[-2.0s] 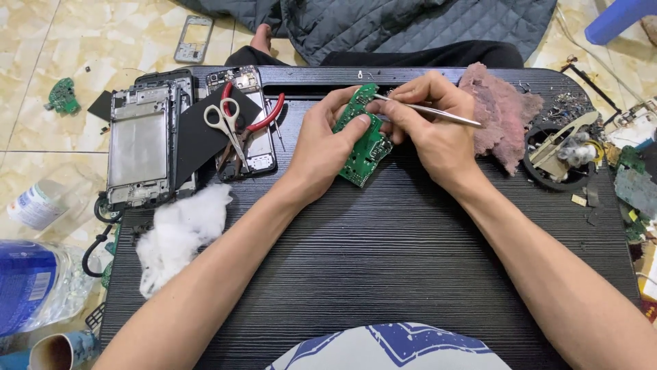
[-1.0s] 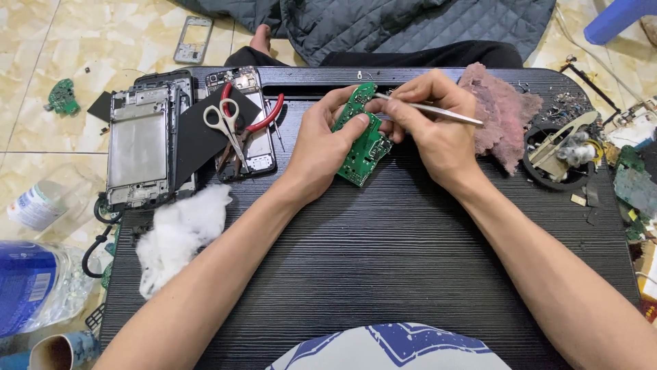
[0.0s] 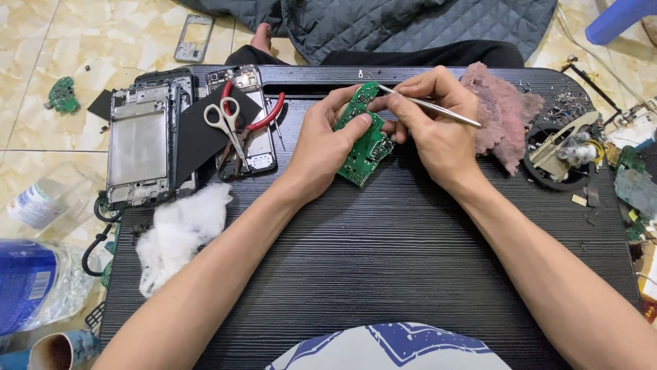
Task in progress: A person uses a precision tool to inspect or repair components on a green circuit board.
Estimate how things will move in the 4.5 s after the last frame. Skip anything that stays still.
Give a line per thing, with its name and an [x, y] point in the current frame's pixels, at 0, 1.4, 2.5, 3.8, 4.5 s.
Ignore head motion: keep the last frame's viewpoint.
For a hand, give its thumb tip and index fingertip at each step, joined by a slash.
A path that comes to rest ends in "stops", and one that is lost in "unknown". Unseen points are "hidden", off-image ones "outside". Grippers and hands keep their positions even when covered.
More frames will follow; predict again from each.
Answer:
metal tweezers: [430, 106] [425, 109] [414, 116] [426, 108] [423, 112]
left hand: [366, 123]/[372, 91] [367, 125]/[373, 94] [371, 124]/[371, 91] [371, 133]/[374, 97] [375, 133]/[374, 94]
right hand: [391, 102]/[405, 97] [388, 103]/[400, 100] [376, 109]/[388, 105] [386, 108]/[395, 108] [382, 108]/[394, 105]

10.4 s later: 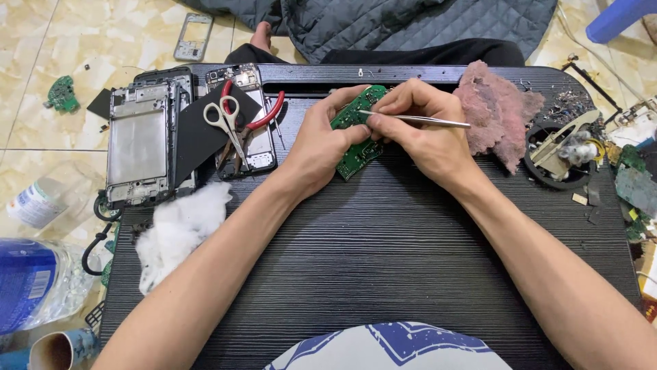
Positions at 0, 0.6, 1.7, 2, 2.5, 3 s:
metal tweezers: [415, 119] [424, 110] stops
left hand: [370, 136]/[372, 87] [372, 137]/[374, 90] [370, 136]/[381, 96] stops
right hand: [370, 118]/[384, 117] [381, 104]/[394, 103] [390, 111]/[396, 103] stops

